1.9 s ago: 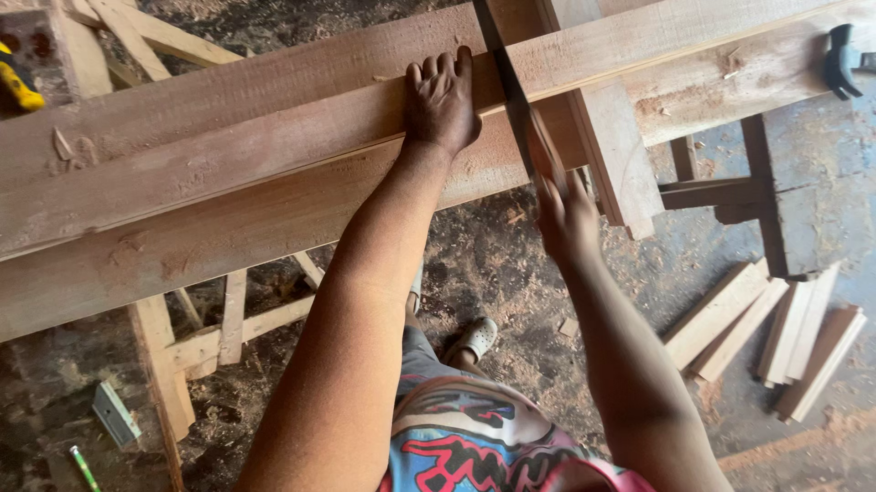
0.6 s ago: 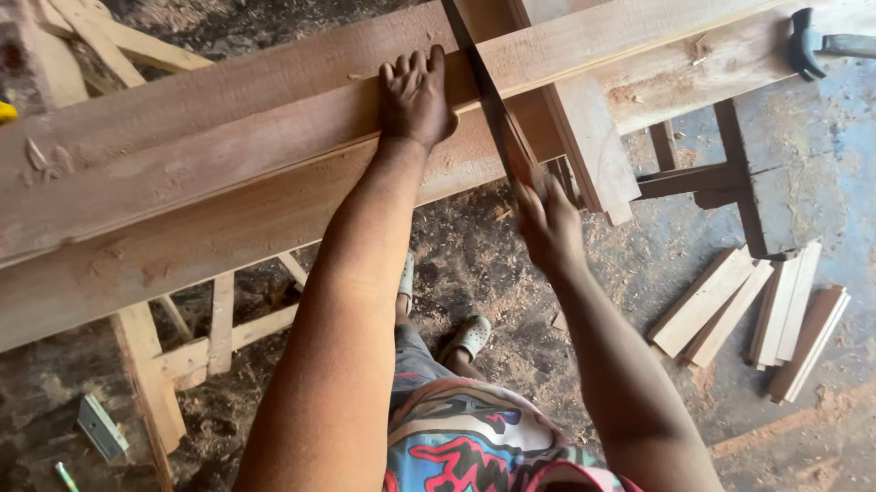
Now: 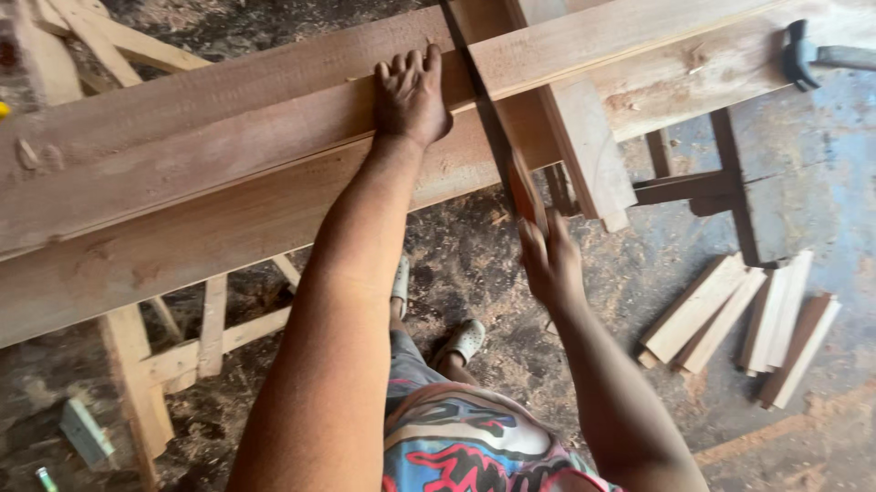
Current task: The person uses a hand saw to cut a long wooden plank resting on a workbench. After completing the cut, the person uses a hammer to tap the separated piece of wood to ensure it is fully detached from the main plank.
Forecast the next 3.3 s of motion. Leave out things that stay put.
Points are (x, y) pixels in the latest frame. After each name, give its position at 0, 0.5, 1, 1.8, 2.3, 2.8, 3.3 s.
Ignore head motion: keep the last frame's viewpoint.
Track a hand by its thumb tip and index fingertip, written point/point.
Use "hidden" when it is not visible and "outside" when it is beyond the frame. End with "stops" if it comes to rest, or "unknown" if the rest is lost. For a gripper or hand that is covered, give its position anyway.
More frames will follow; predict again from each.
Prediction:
hand saw with reddish wooden handle: (493, 123) (508, 78) (512, 64) (546, 193) (592, 103) (653, 153) (638, 190)
long narrow wooden plank: (353, 111) (368, 88) (377, 89) (383, 91) (402, 106) (415, 180) (420, 201)
left hand: (426, 84)/(428, 33) (447, 79)/(448, 16) (450, 67)/(456, 6) (456, 93)/(455, 21) (487, 121)/(479, 42) (450, 189)/(446, 134) (449, 209)/(450, 168)
right hand: (529, 232)/(533, 232) (532, 182)/(540, 187) (540, 163)/(542, 170) (592, 319)/(587, 316) (616, 260)/(610, 256) (637, 302)/(639, 300) (635, 324)/(635, 315)

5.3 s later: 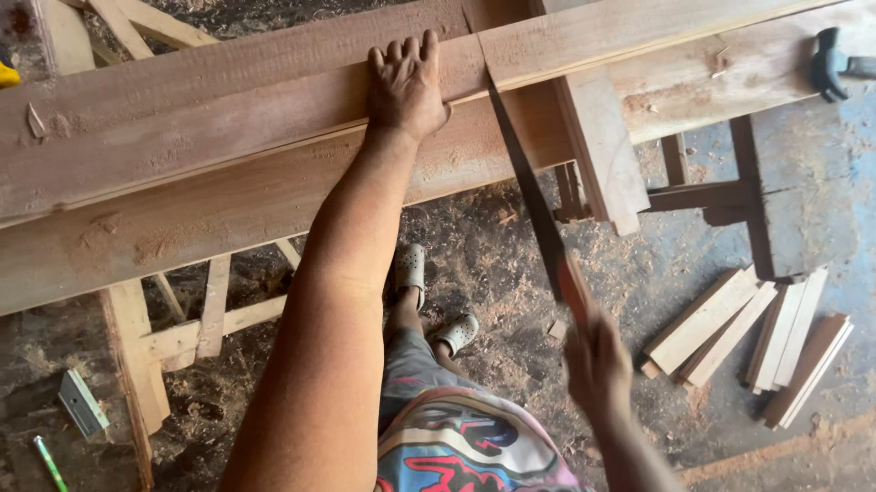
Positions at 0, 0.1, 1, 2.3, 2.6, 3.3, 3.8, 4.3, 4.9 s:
hand saw with reddish wooden handle: (532, 198) (515, 106) (589, 110) (569, 156) (549, 103) (551, 136) (549, 119) (526, 60) (522, 44)
long narrow wooden plank: (350, 97) (362, 98) (384, 111) (399, 91) (398, 92) (392, 98) (403, 102) (398, 105) (400, 110)
left hand: (437, 111)/(421, 28) (439, 100)/(437, 26) (484, 126)/(459, 39) (490, 45)/(478, 55) (490, 41)/(484, 58) (477, 53)/(475, 67) (503, 47)/(483, 65) (482, 53)/(484, 60) (484, 56)/(477, 69)
right hand: (577, 328)/(582, 308) (548, 219)/(551, 202) (614, 268)/(624, 244) (615, 291)/(625, 262) (588, 226)/(593, 211) (595, 263)/(604, 239) (596, 237)/(600, 216) (559, 155)/(560, 149) (549, 122)/(550, 128)

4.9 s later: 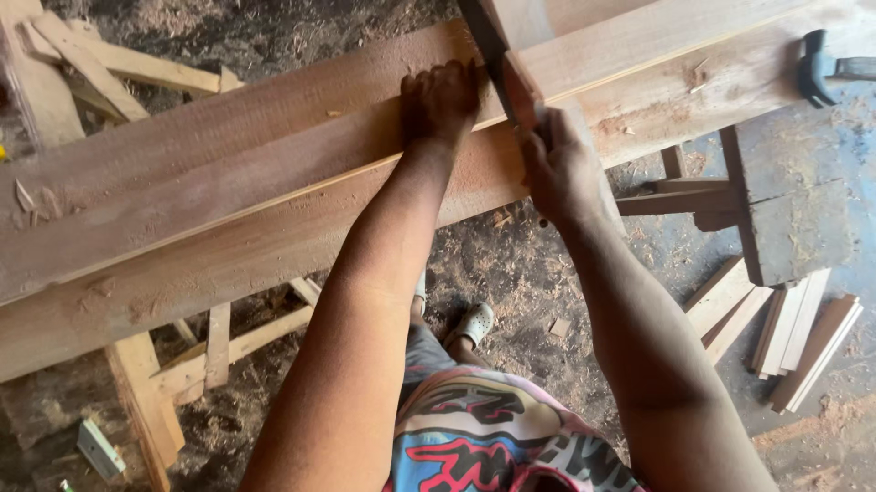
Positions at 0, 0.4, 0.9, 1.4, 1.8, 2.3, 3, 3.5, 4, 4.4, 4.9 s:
hand saw with reddish wooden handle: (500, 61) (516, 87) (518, 60) (514, 64) (559, 188) (562, 204) (542, 142) (550, 181) (555, 208) (528, 121) (529, 84)
long narrow wooden plank: (383, 130) (374, 111) (376, 99) (375, 109) (386, 96) (390, 109) (386, 110) (379, 107) (371, 106) (374, 98) (378, 91)
left hand: (463, 70)/(457, 83) (451, 65)/(441, 52) (465, 50)/(452, 53) (460, 62)/(449, 58) (476, 47)/(458, 52) (477, 59)/(457, 65) (461, 65)/(453, 53) (468, 54)/(445, 53) (463, 54)/(446, 56) (460, 59)/(449, 52) (463, 59)/(458, 43)
right hand: (533, 137)/(535, 142) (551, 200)/(556, 200) (549, 157)/(552, 158) (550, 166)/(547, 171) (593, 304)/(605, 291) (596, 326)/(608, 308) (576, 248)/(586, 239) (588, 292)/(605, 278) (595, 332)/(612, 310) (560, 242)/(575, 234) (554, 192)/(562, 193)

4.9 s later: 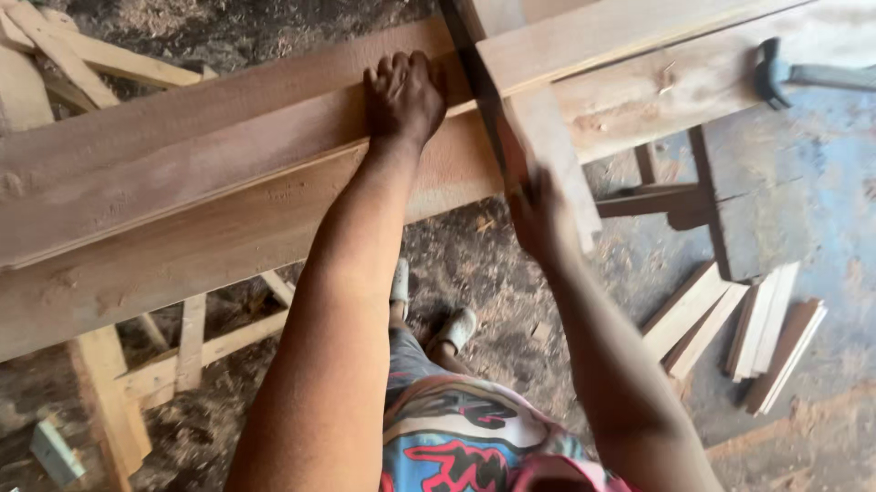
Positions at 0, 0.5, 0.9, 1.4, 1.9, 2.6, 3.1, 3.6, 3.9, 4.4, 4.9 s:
hand saw with reddish wooden handle: (489, 101) (480, 87) (508, 144) (537, 198) (535, 217) (529, 147) (539, 184) (493, 109) (485, 147) (466, 88) (474, 78)
long narrow wooden plank: (350, 113) (358, 127) (363, 128) (367, 126) (362, 129) (382, 130) (381, 122) (379, 162) (340, 131) (344, 133) (350, 122)
left hand: (430, 81)/(425, 67) (436, 83)/(429, 75) (430, 89)/(425, 76) (449, 74)/(432, 75) (444, 78)/(425, 82) (455, 87)/(445, 81) (459, 77)/(444, 76) (444, 135)/(441, 116) (419, 90)/(393, 63) (425, 92)/(411, 76) (433, 93)/(414, 81)
right hand: (519, 202)/(528, 203) (516, 185)/(527, 184) (546, 245)/(556, 240) (571, 292)/(589, 283) (578, 333)/(592, 312) (567, 256)/(582, 249) (574, 285)/(581, 265) (532, 204)/(528, 180) (544, 272)/(540, 263) (510, 175)/(505, 169) (527, 175)/(519, 179)

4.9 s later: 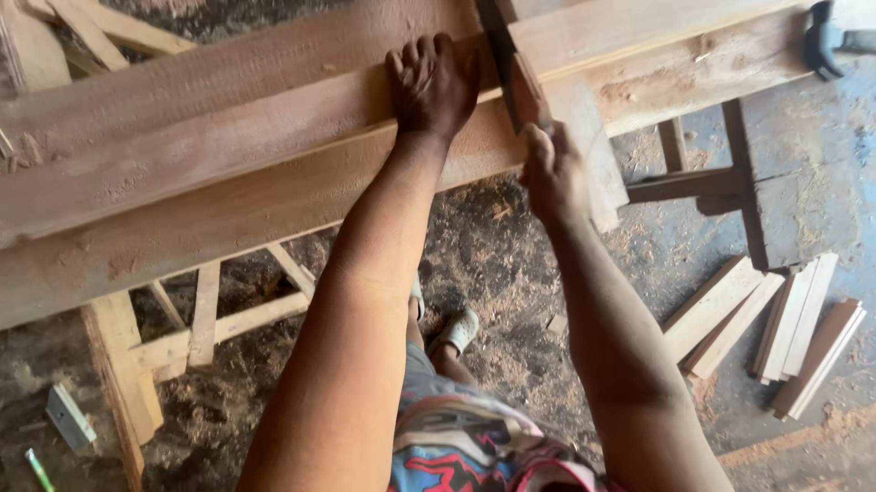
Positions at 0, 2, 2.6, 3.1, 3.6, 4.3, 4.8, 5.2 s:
hand saw with reddish wooden handle: (505, 57) (559, 219) (546, 216) (536, 189) (530, 171) (557, 217) (544, 214) (529, 119)
left hand: (461, 70)/(441, 57) (483, 66)/(450, 55) (469, 68)/(435, 58) (472, 65)/(438, 51) (475, 67)/(446, 55) (470, 56)/(438, 44) stops
right hand: (552, 164)/(542, 168) (601, 334)/(600, 326) (607, 332)/(597, 324) (601, 306)/(588, 300) (596, 272)/(578, 269) (614, 322)/(602, 313) (598, 337)/(590, 327) (583, 237)/(569, 235)

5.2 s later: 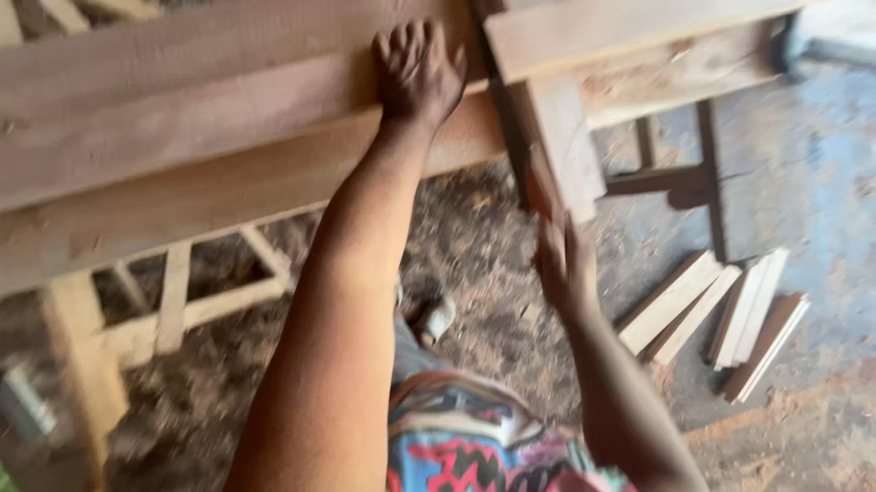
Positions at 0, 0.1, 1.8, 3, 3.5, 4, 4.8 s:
hand saw with reddish wooden handle: (512, 123) (518, 200) (516, 208) (527, 212) (522, 208) (512, 180) (503, 108)
long narrow wooden plank: (359, 82) (352, 100) (340, 98) (341, 83) (340, 91) (348, 95) (353, 92)
left hand: (452, 61)/(423, 45) (452, 64)/(421, 48) (436, 58)/(402, 39) (444, 44)/(409, 19) (436, 44)/(399, 24) (450, 51)/(416, 29) (450, 45)/(412, 6)
right hand: (562, 239)/(549, 237) (576, 315)/(565, 317) (572, 321)/(561, 319) (592, 325)/(574, 310) (576, 332)/(565, 325) (561, 300)/(557, 287) (541, 206)/(545, 203)

